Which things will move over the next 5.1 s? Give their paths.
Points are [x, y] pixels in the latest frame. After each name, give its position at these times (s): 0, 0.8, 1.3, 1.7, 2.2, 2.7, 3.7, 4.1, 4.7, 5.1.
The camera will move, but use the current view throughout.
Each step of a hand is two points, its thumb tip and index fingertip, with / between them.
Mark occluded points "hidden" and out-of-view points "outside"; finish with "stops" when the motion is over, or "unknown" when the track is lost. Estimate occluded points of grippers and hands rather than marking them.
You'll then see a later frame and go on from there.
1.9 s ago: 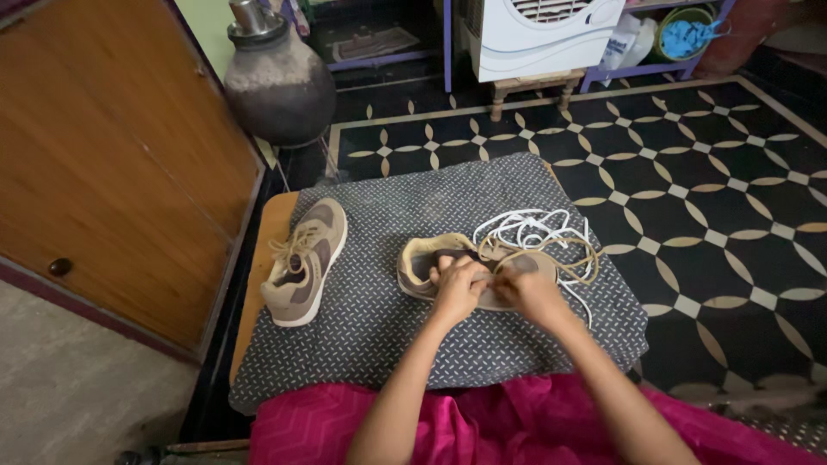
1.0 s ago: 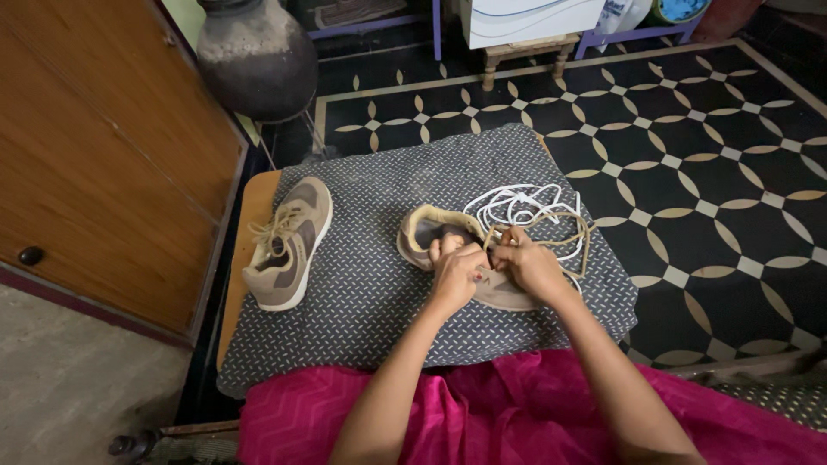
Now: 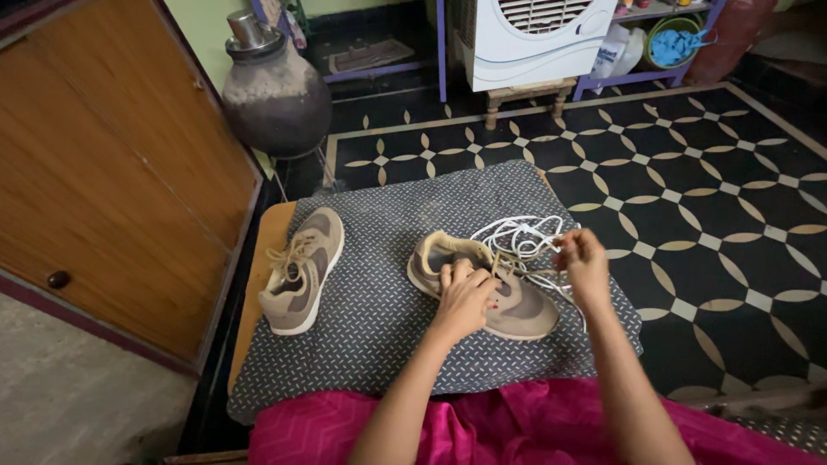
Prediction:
tan shoelace: [536, 265] [555, 261] [547, 264] [550, 259] [553, 262] [555, 269] [537, 279] [529, 275] [517, 273] [469, 296]
left hand: [494, 303]/[497, 290] [494, 300]/[499, 271] [491, 291]/[495, 266] [490, 287]/[486, 262] [490, 287]/[486, 259] [490, 271]/[486, 277] [465, 264]/[471, 263] [488, 275]/[494, 277] [487, 285]/[500, 289] [410, 325]/[418, 328]
right hand: [564, 237]/[559, 240] [509, 285]/[512, 269] [528, 276]/[525, 269] [519, 271]/[509, 257] [510, 273]/[513, 265] [499, 280]/[500, 266] [500, 273]/[501, 262] [496, 285]/[492, 272] [494, 287]/[485, 274] [500, 282]/[489, 275]

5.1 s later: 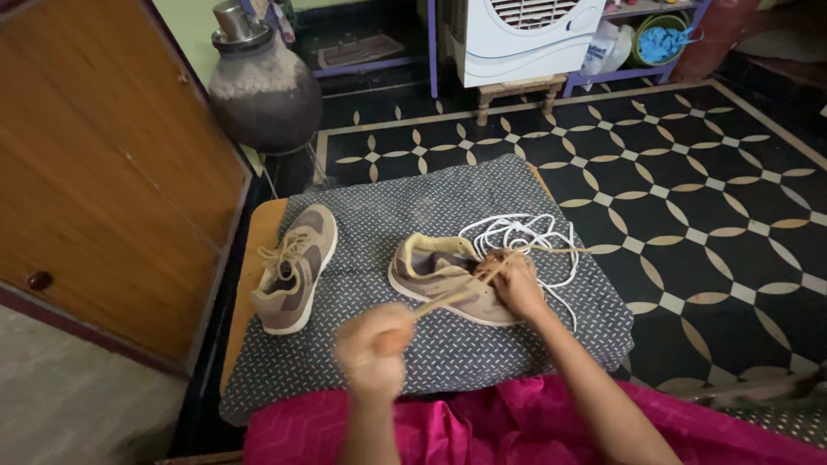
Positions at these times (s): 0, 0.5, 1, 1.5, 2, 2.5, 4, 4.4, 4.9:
beige and brown sneaker: [465, 284] [468, 280] [480, 275] [468, 282] [470, 278] [473, 275] [464, 280] stops
tan shoelace: [459, 291] [405, 299] [487, 353] [409, 366] [393, 347] [399, 345] [367, 297] [388, 351] [386, 348]
left hand: [399, 318]/[406, 322] [314, 273]/[325, 264] [454, 269]/[457, 253] [475, 275]/[472, 266] [476, 277]/[480, 279] [466, 277]/[476, 272] [308, 294]/[323, 297] [454, 267]/[444, 250] [484, 272]/[471, 277]
right hand: [490, 277]/[480, 269] [484, 275]/[476, 270] [576, 323]/[562, 336] [530, 288]/[525, 267] [490, 275]/[489, 270] [493, 274]/[484, 262] [497, 266]/[494, 255] [510, 262]/[503, 248] [493, 273]/[492, 260]

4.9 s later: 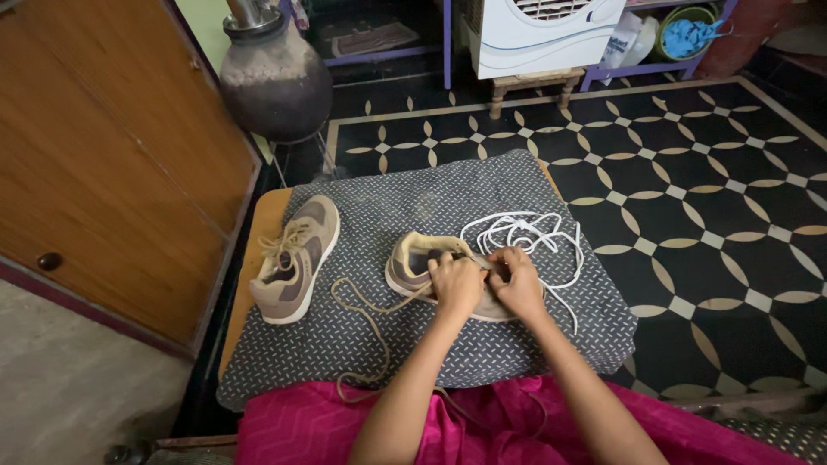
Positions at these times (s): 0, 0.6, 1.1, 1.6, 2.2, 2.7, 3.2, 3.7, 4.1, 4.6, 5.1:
tan shoelace: [385, 346] [386, 341] [386, 341] [384, 357] [501, 267] [426, 354] [494, 329] [570, 254] [553, 279] [565, 272] [589, 279]
left hand: [485, 271]/[472, 276] [479, 269]/[482, 275] [465, 259]/[474, 255] [489, 271]/[490, 259] [435, 277]/[446, 271] [399, 264]/[400, 257] [471, 278]/[472, 272] [360, 253]/[362, 246] [470, 279]/[471, 274] [433, 270]/[440, 261] [451, 271]/[450, 261]
right hand: [494, 272]/[494, 259] [489, 270]/[490, 257] [508, 259]/[504, 248] [487, 280]/[478, 274] [664, 234]/[665, 240] unknown

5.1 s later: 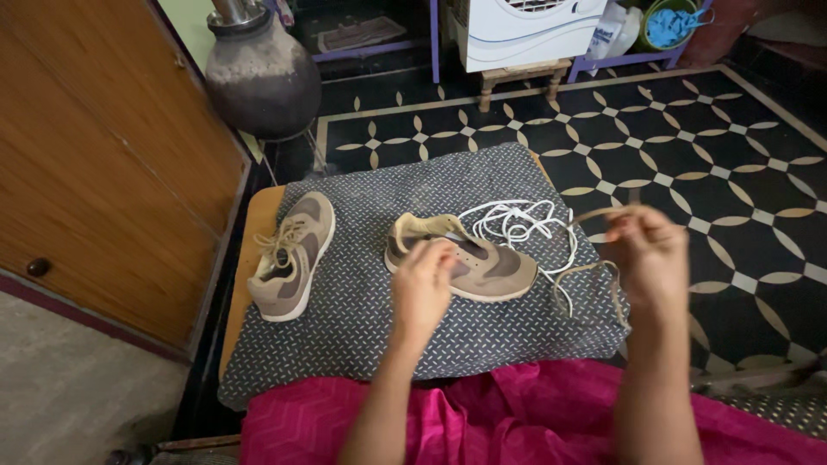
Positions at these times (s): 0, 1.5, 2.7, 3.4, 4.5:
tan shoelace: [588, 261] [404, 285] [388, 298] [369, 303] [393, 314]
left hand: [453, 258]/[451, 248] [477, 270]/[481, 247] [495, 281]/[502, 273] [422, 258]/[435, 245] [508, 335]/[511, 336]
right hand: [626, 217]/[617, 222] [520, 269]/[516, 266] [514, 277]/[510, 278] [560, 255]/[550, 259] [589, 218]/[575, 217]

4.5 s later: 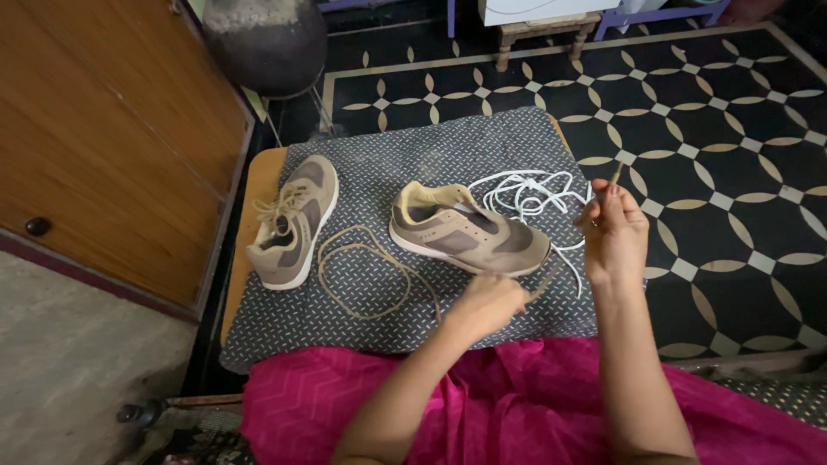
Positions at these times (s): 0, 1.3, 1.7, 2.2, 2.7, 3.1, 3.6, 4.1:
left hand: [512, 307]/[516, 307] [474, 246]/[476, 221] [473, 237]/[476, 226] [473, 237]/[476, 229] [474, 241]/[477, 233] [477, 244]/[483, 236] [476, 249]/[484, 237] [477, 251]/[485, 237]
right hand: [611, 187]/[595, 185] [502, 243]/[505, 236] [490, 244]/[499, 236] [502, 241]/[501, 235] [505, 230]/[500, 224] [506, 240]/[490, 233] [502, 243]/[490, 237] [497, 243]/[486, 238]

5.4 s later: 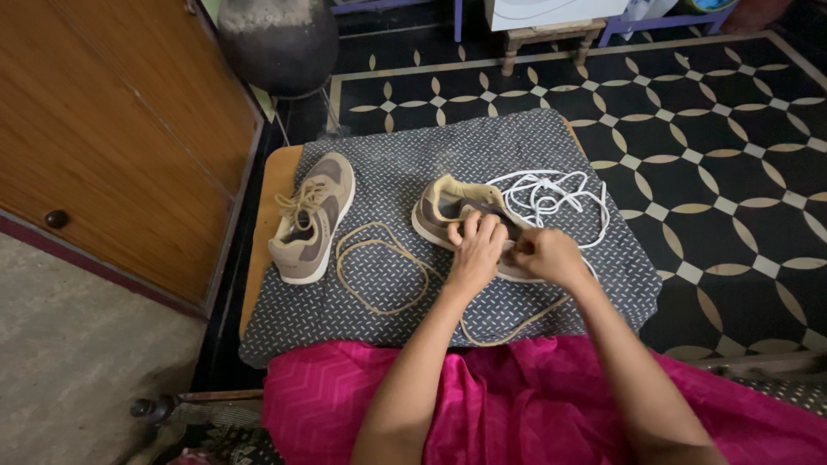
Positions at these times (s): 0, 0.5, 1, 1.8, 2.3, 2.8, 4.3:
left hand: [494, 245]/[503, 235] [493, 248]/[503, 236] [496, 249]/[504, 239] [495, 248]/[502, 238] [491, 246]/[501, 239] [496, 248]/[499, 236] [507, 251]/[500, 254]
right hand: [517, 256]/[520, 249] [528, 240]/[513, 234] [516, 243]/[503, 240] [520, 257]/[526, 250] [515, 253]/[520, 248] [526, 244]/[523, 236] [514, 244]/[506, 241]

